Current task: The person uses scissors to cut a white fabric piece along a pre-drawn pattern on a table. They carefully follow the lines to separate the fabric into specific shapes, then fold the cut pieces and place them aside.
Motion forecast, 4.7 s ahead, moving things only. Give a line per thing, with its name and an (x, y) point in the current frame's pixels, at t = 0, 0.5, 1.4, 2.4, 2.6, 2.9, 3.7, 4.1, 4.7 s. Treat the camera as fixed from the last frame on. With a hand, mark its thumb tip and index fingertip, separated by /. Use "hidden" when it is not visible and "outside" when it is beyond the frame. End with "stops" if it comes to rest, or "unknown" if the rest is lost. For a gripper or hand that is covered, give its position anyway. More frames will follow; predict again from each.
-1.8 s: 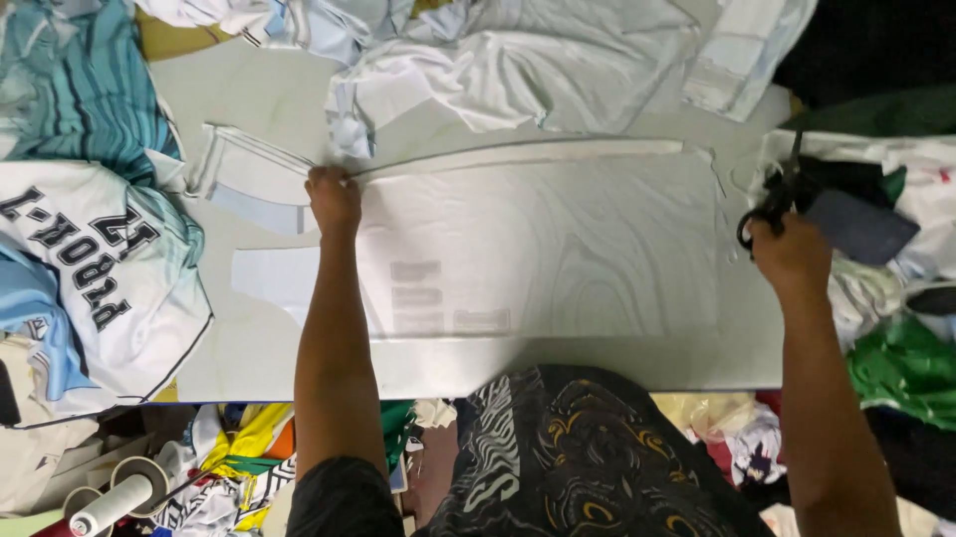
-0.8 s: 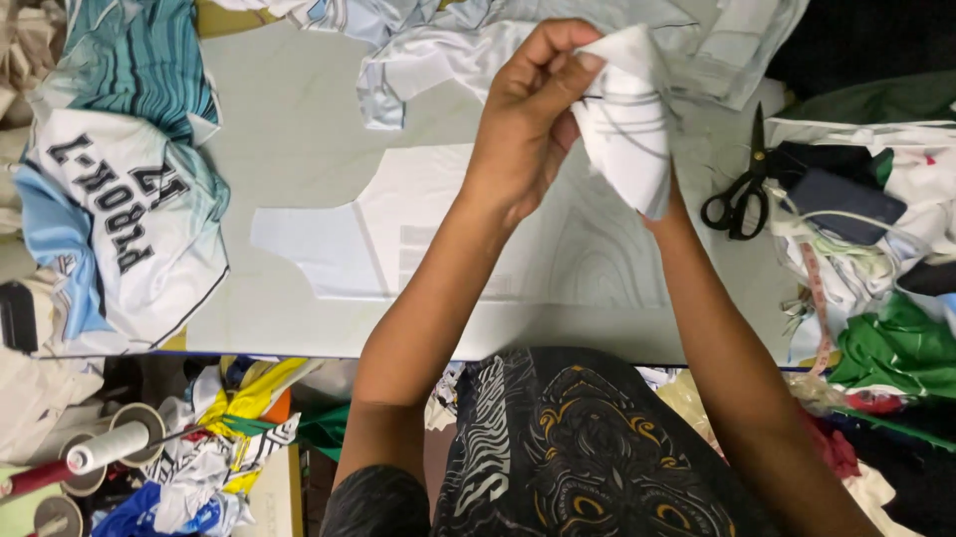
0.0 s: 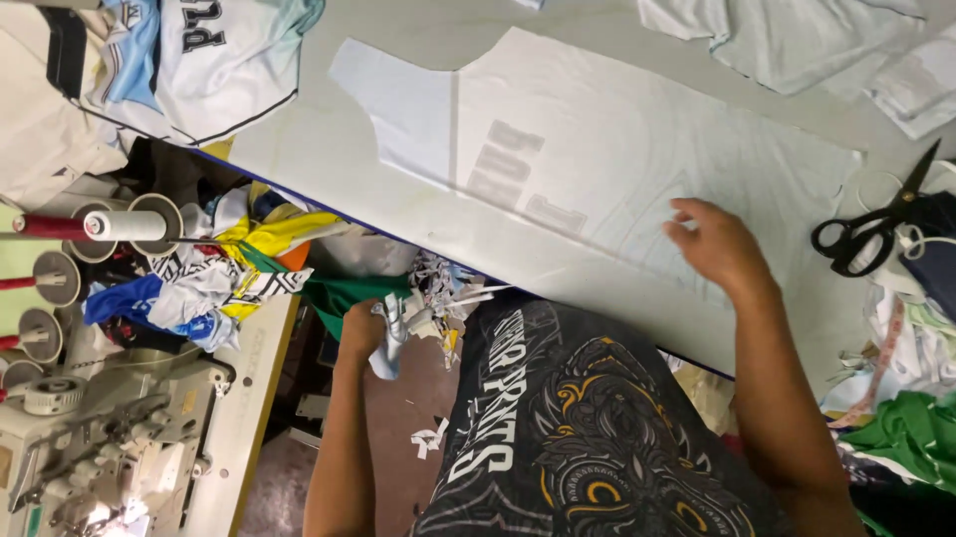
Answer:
white fabric offcut with long strip: (391, 331) (382, 298) hidden hidden hidden hidden hidden hidden hidden
white jersey panel with bright blue patches: (590, 157) (590, 157) (590, 151) (636, 153) (697, 174) (709, 190) stops
white jersey panel with pale blue yoke and swoosh: hidden hidden hidden (465, 101) (465, 101) (465, 101) (491, 67) (498, 73) (506, 109)
left hand: (378, 318)/(384, 302) (365, 300)/(360, 286) (395, 164)/(397, 182) (673, 234)/(679, 221) (562, 170)/(569, 156) (362, 147)/(366, 145) (338, 74)/(337, 63) (428, 123)/(433, 114) (423, 118)/(422, 122)
right hand: (668, 229)/(672, 206) (745, 232)/(748, 223) (724, 200)/(722, 191) (778, 182)/(706, 175) (789, 187)/(748, 178) (755, 217)/(756, 209) (763, 226)/(765, 224) (758, 223)/(758, 224) (760, 225)/(768, 219)

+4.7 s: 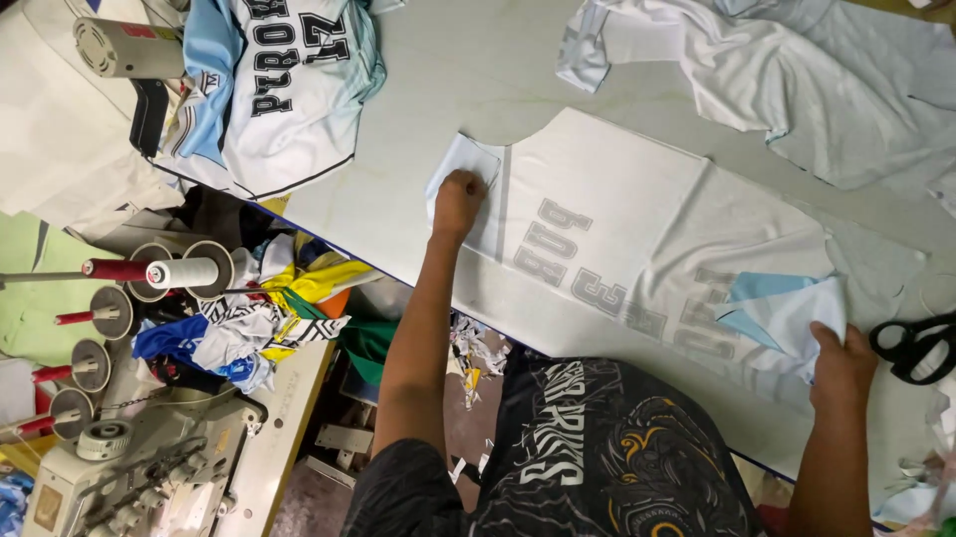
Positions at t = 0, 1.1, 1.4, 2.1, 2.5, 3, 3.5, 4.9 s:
white jersey panel with bright blue patches: (754, 276) (757, 276) (759, 283) (760, 275) (847, 308) (806, 303) (828, 302) (769, 264)
white jersey panel with pale blue yoke and swoosh: (568, 216) (569, 217) (570, 214) (588, 214) (684, 269) (588, 231) (552, 230) (640, 162)
left hand: (473, 191)/(473, 195) (459, 179)/(467, 181) (428, 188)/(425, 184) (504, 204)/(496, 197) (583, 223)/(563, 202) (493, 198)/(490, 184) (612, 258)/(590, 237) (584, 142)/(583, 120)
right hand: (815, 325)/(823, 317) (818, 326)/(823, 317) (810, 327)/(818, 324) (682, 292)/(686, 277) (905, 355)/(911, 344) (939, 341)/(945, 329) (945, 316)/outside (765, 294)/(810, 281)

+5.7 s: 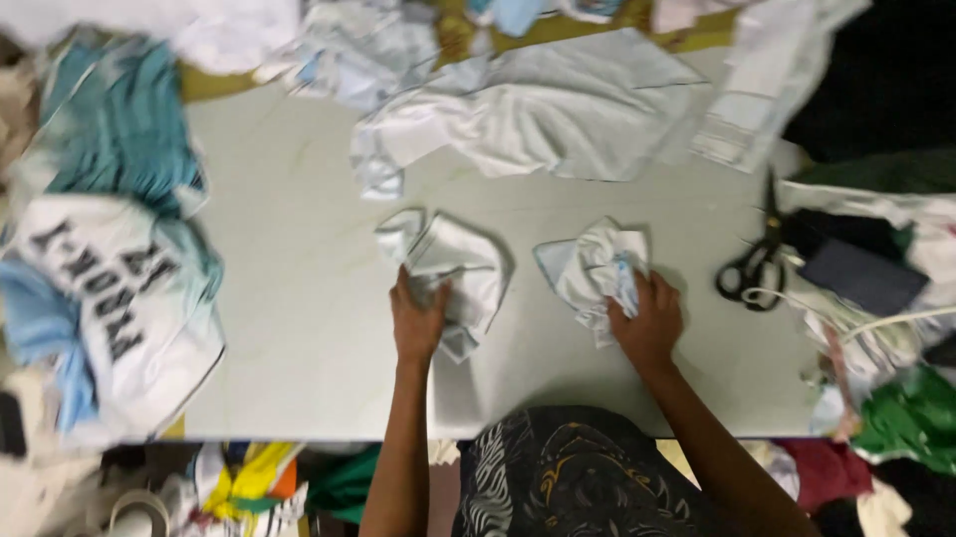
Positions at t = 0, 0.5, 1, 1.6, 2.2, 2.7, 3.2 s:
white jersey panel with bright blue patches: (597, 276) (612, 269) (604, 265) (627, 240) (709, 182) (631, 221) (631, 221)
white jersey panel with pale blue yoke and swoosh: (451, 276) (582, 158) hidden hidden hidden hidden hidden
left hand: (448, 284)/(404, 270) (558, 156)/(525, 117) (692, 41)/outside (383, 435)/(353, 416) (360, 423)/(326, 406) (276, 389)/(252, 377) (198, 358)/(208, 360)
right hand: (611, 299)/(635, 272) (610, 299)/(633, 270) (609, 301)/(630, 271) (661, 228)/(670, 203) (741, 159)/(741, 163) (564, 235)/(564, 217) (510, 281)/(506, 265)

